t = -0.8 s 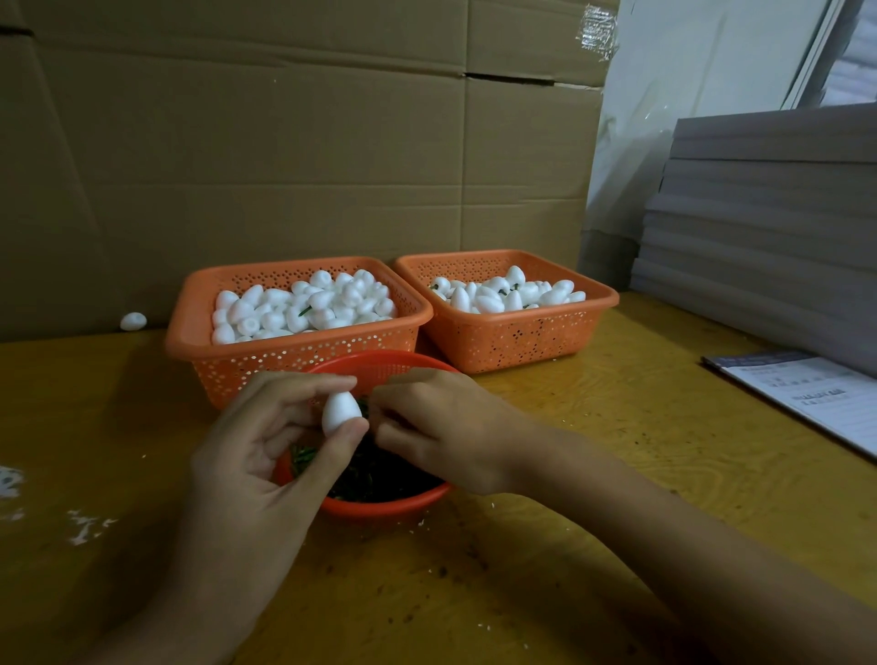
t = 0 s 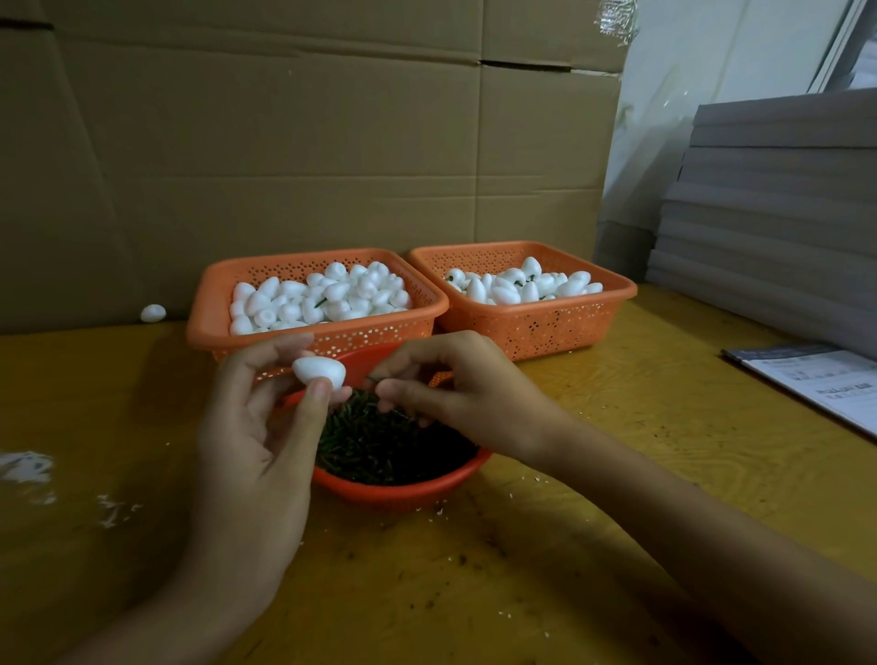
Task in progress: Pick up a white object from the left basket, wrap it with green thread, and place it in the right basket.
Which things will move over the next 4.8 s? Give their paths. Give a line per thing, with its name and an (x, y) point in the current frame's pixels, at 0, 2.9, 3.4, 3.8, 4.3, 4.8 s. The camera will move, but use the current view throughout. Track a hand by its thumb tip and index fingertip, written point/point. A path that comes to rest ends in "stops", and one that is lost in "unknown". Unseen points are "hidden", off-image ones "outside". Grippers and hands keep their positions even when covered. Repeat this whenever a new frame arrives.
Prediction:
white egg-shaped foam bud: hidden hidden (375, 369) (356, 385) (354, 382) (349, 390)
left hand: (318, 385)/(307, 340) (324, 325)/(331, 309) (389, 395)/(383, 342) (374, 405)/(349, 351) (370, 405)/(352, 353) (368, 412)/(366, 374)
right hand: (389, 385)/(382, 384) (398, 456)/(374, 439) (406, 455)/(390, 442) (402, 421)/(383, 416) (400, 367)/(391, 362) (398, 375)/(394, 371)

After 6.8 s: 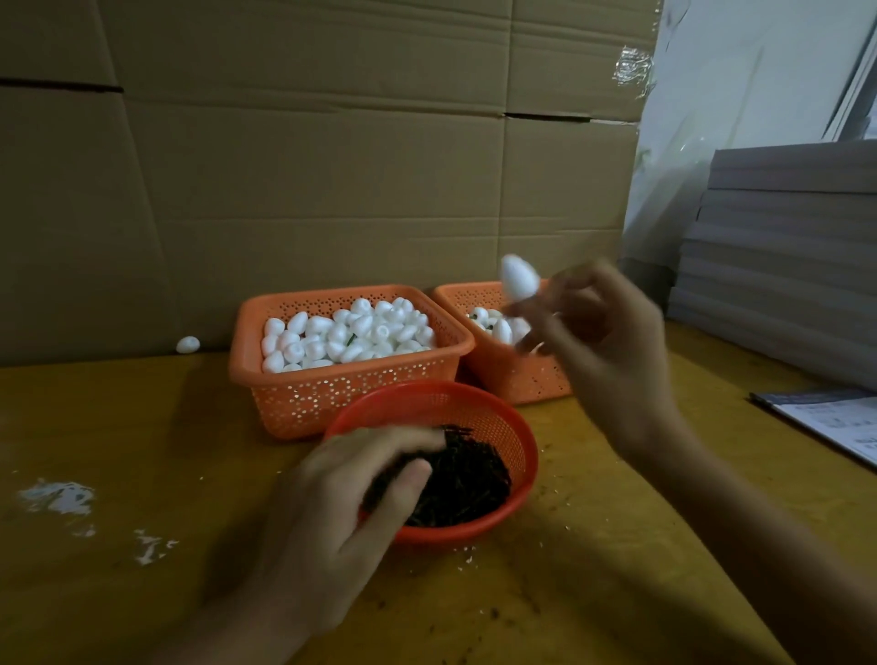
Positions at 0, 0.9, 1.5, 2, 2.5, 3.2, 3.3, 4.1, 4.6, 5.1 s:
white egg-shaped foam bud: hidden hidden hidden hidden (388, 339) (400, 418) (398, 419) (407, 437) (400, 442) (392, 429)
short green stem: hidden hidden hidden hidden hidden hidden hidden (433, 427) (424, 421) (415, 415)
left hand: (426, 453)/(449, 432) (431, 482)/(418, 514) unknown
right hand: (527, 312)/(543, 307) (411, 470)/(411, 468) (405, 495)/(390, 465) (405, 494)/(392, 468) (412, 498)/(408, 480) (439, 421)/(414, 420) (429, 432)/(413, 431) (423, 438)/(420, 430) (421, 427)/(413, 424) (424, 410)/(424, 410)

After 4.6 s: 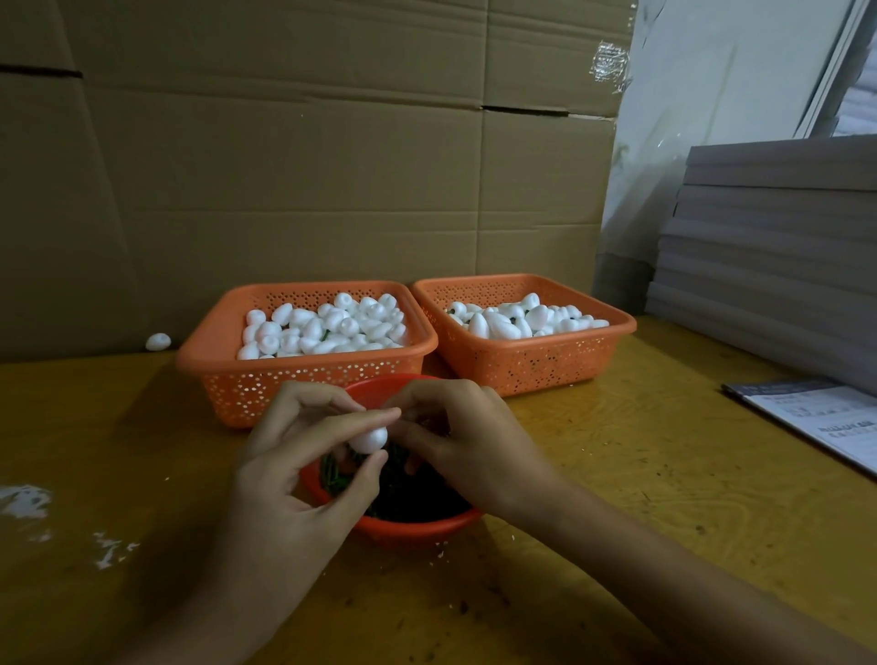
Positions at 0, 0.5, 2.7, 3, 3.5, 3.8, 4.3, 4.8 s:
white egg-shaped foam bud: (367, 437) (358, 424) hidden (568, 312) stops
white egg-shaped foam bud: hidden hidden hidden hidden hidden hidden (309, 307) (349, 391)
left hand: (383, 462)/(394, 411) (379, 435)/(356, 415) unknown
right hand: (392, 422)/(385, 420) (395, 405)/(395, 405) unknown

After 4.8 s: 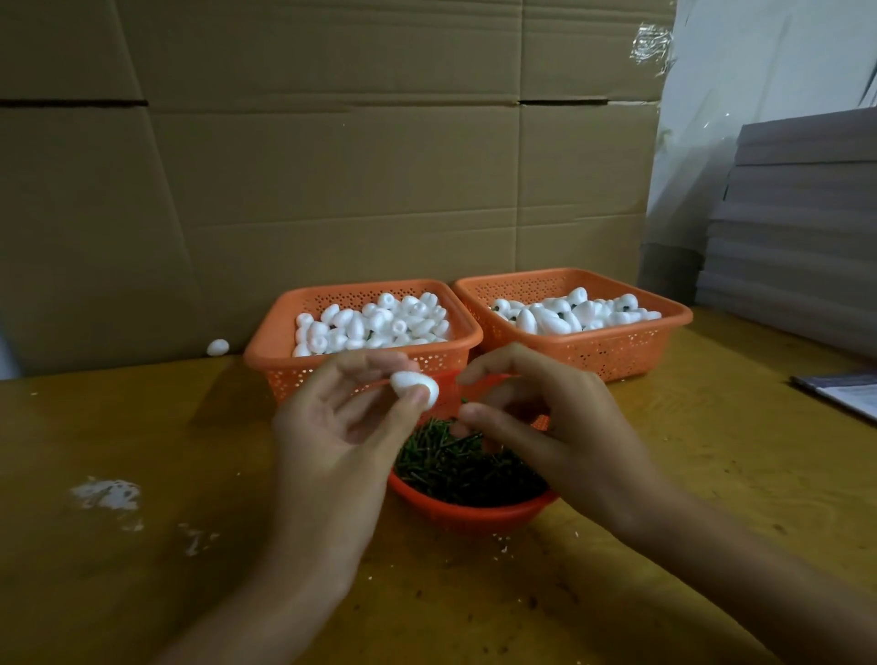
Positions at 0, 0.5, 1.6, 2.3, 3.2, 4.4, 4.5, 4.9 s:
white egg-shaped foam bud: (414, 388) (409, 421) (421, 431) (412, 407) (615, 269) (637, 299) stops
left hand: (429, 397)/(409, 370) (424, 431)/(407, 395) (443, 448)/(427, 404) (420, 428)/(399, 400) (479, 467)/(470, 396) unknown
right hand: (468, 411)/(462, 390) (463, 408)/(463, 408) (479, 411)/(479, 411) (468, 410)/(472, 406) (611, 307)/(602, 281) (479, 442)/(459, 453) (480, 442)/(458, 451) (481, 475)/(465, 464)

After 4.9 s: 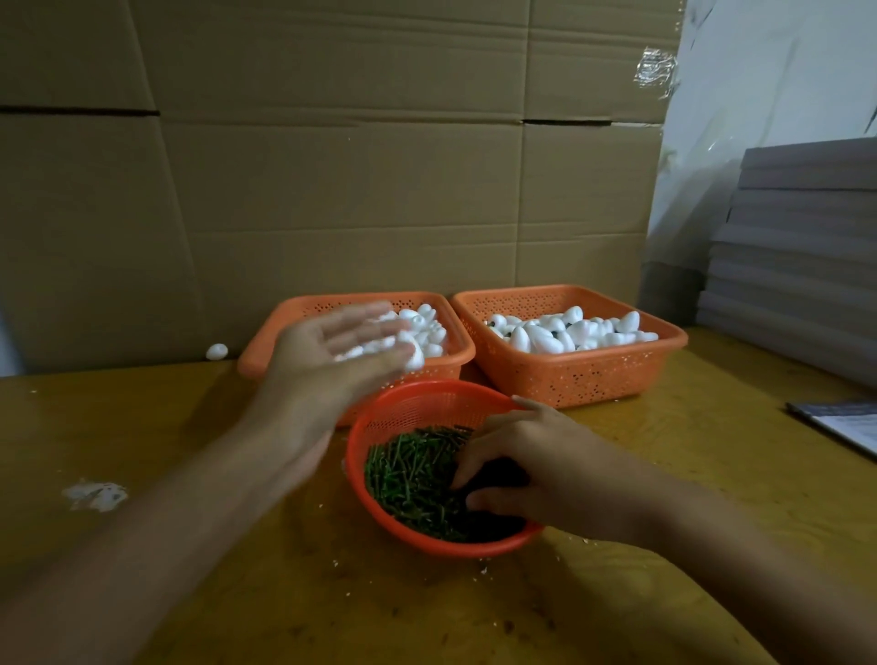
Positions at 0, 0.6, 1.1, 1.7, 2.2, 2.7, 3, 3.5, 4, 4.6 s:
white egg-shaped foam bud: (410, 352) (402, 443) (399, 437) (393, 440) (401, 451) (410, 457) (419, 461) (413, 452) stops
short green stem: hidden hidden hidden hidden hidden hidden hidden hidden (448, 426) (438, 442)
left hand: (415, 353)/(399, 307) (411, 462)/(403, 424) (405, 452)/(395, 418) (405, 457)/(403, 429) (408, 467)/(420, 439) (425, 483)/(430, 432) (437, 482)/(435, 436) (426, 471)/(418, 430) (412, 455)/(389, 450) (415, 453)/(407, 427)
right hand: (465, 494)/(450, 482) (482, 477)/(468, 458) (494, 446)/(478, 435) (485, 477)/(466, 455) (509, 470)/(471, 460) (525, 444)/(488, 441) (515, 440)/(486, 441) (478, 438)/(463, 438) (476, 432)/(469, 417) (458, 450)/(452, 436)

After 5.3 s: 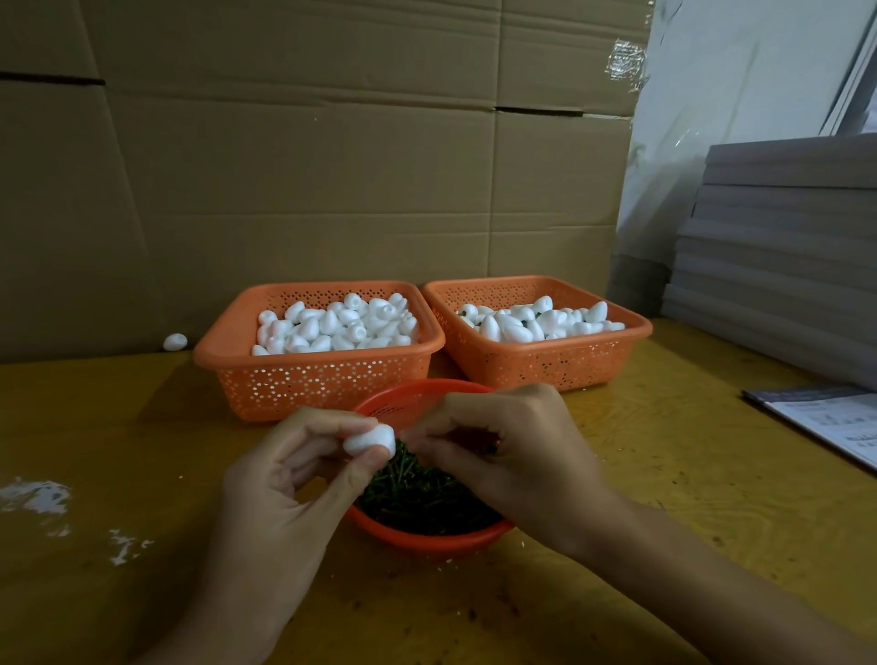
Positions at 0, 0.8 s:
white egg-shaped foam bud: (370, 440) (416, 380)
short green stem: (400, 439) (443, 384)
left hand: (388, 461)/(373, 432) (385, 462)/(371, 376)
right hand: (419, 440)/(410, 432) (463, 386)/(446, 379)

